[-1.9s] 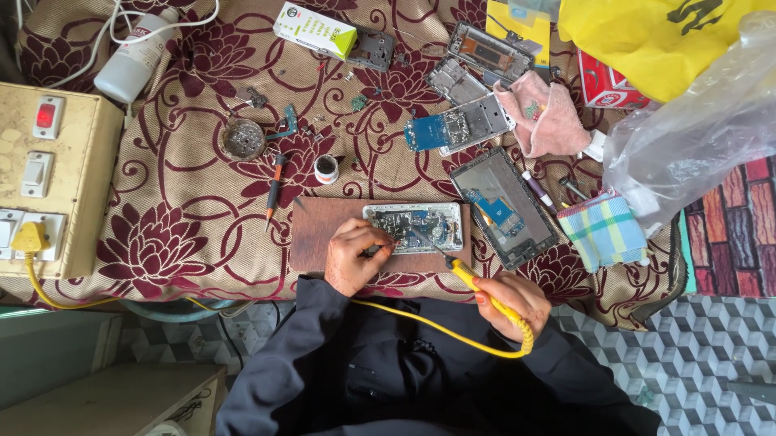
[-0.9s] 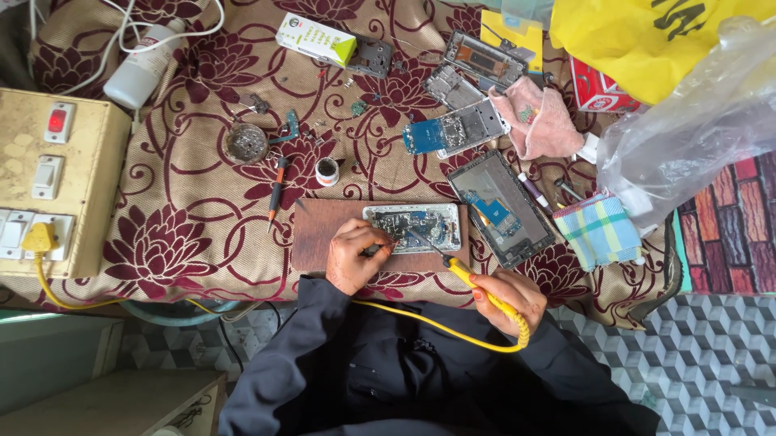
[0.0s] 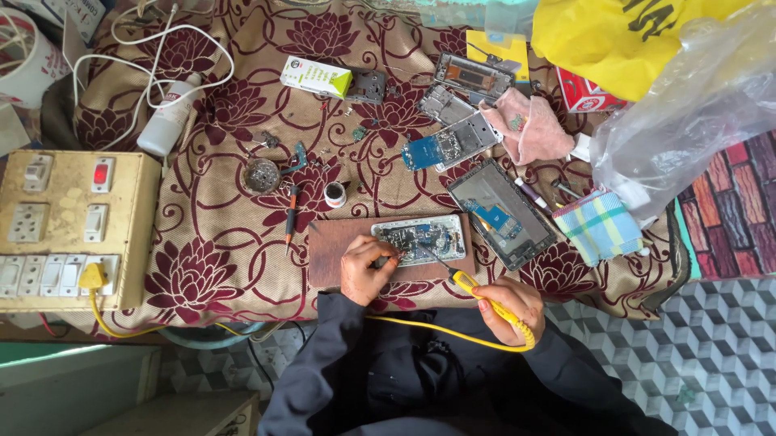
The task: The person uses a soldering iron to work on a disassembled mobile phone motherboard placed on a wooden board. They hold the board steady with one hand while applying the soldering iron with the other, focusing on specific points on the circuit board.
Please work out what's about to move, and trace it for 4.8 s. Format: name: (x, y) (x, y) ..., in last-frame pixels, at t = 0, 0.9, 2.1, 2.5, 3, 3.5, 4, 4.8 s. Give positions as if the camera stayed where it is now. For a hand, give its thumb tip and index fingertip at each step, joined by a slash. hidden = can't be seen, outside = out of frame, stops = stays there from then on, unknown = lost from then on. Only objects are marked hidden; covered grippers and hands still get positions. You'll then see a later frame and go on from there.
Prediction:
yellow soldering iron: (474, 289) (454, 311) (468, 303) (463, 303) (463, 308) stops
right hand: (480, 299)/(480, 289) (453, 324)/(456, 315) (481, 308)/(479, 297) (479, 313)/(476, 301) (478, 317)/(476, 304) (480, 318)/(478, 305) (480, 320)/(478, 308) (473, 316)/(473, 304)

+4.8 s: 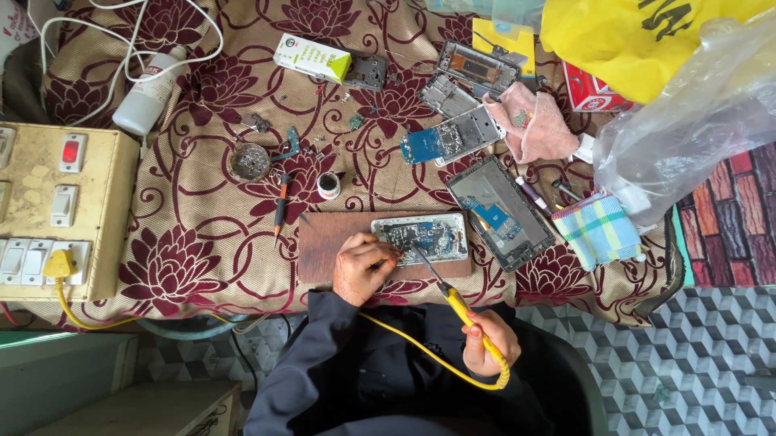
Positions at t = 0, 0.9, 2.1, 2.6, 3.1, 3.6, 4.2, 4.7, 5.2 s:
yellow soldering iron: (461, 309) (459, 307) (459, 304) (460, 305) (476, 299) (473, 298) (468, 302) (468, 303) (460, 307)
right hand: (475, 317)/(474, 304) (471, 315)/(471, 302) (470, 310)/(471, 299) (476, 314)/(476, 303) (497, 302)/(491, 294) (492, 302)/(488, 294) (488, 309)/(486, 298) (489, 309)/(485, 300) (470, 315)/(470, 305)

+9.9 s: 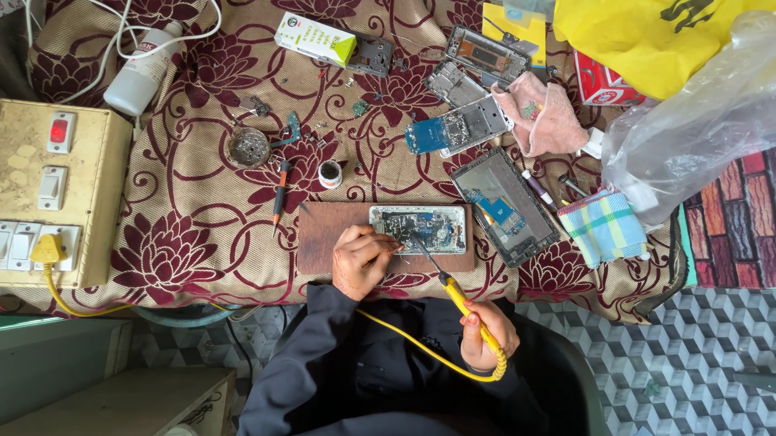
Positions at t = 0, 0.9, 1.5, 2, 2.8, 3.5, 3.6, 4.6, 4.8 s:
yellow soldering iron: (458, 298) (457, 298) (461, 300) (464, 304) (470, 295) (478, 290) (478, 289) (462, 239) (469, 261)
right hand: (472, 304)/(471, 294) (470, 306)/(471, 296) (473, 314)/(474, 300) (478, 317)/(478, 301) (487, 303)/(485, 294) (498, 297)/(491, 288) (497, 295)/(490, 288) (460, 246)/(464, 227) (463, 276)/(469, 252)

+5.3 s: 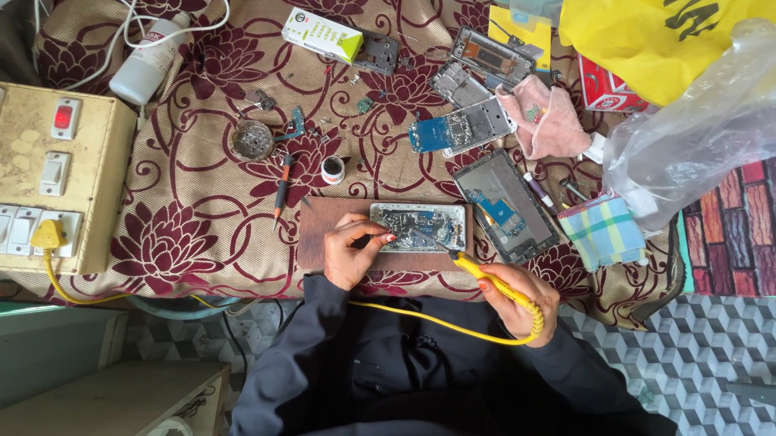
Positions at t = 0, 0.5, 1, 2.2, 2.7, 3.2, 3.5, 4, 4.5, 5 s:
yellow soldering iron: (477, 270) (470, 274) (472, 274) (475, 274) (476, 271) (490, 249) (487, 252) (488, 253) (483, 261) (483, 261)
right hand: (481, 281)/(489, 264) (475, 287)/(482, 270) (477, 284)/(486, 269) (480, 287)/(485, 270) (480, 280)/(485, 263) (510, 250)/(504, 245) (506, 254)/(501, 247) (505, 254)/(502, 247) (494, 264)/(498, 254) (493, 265)/(497, 253)

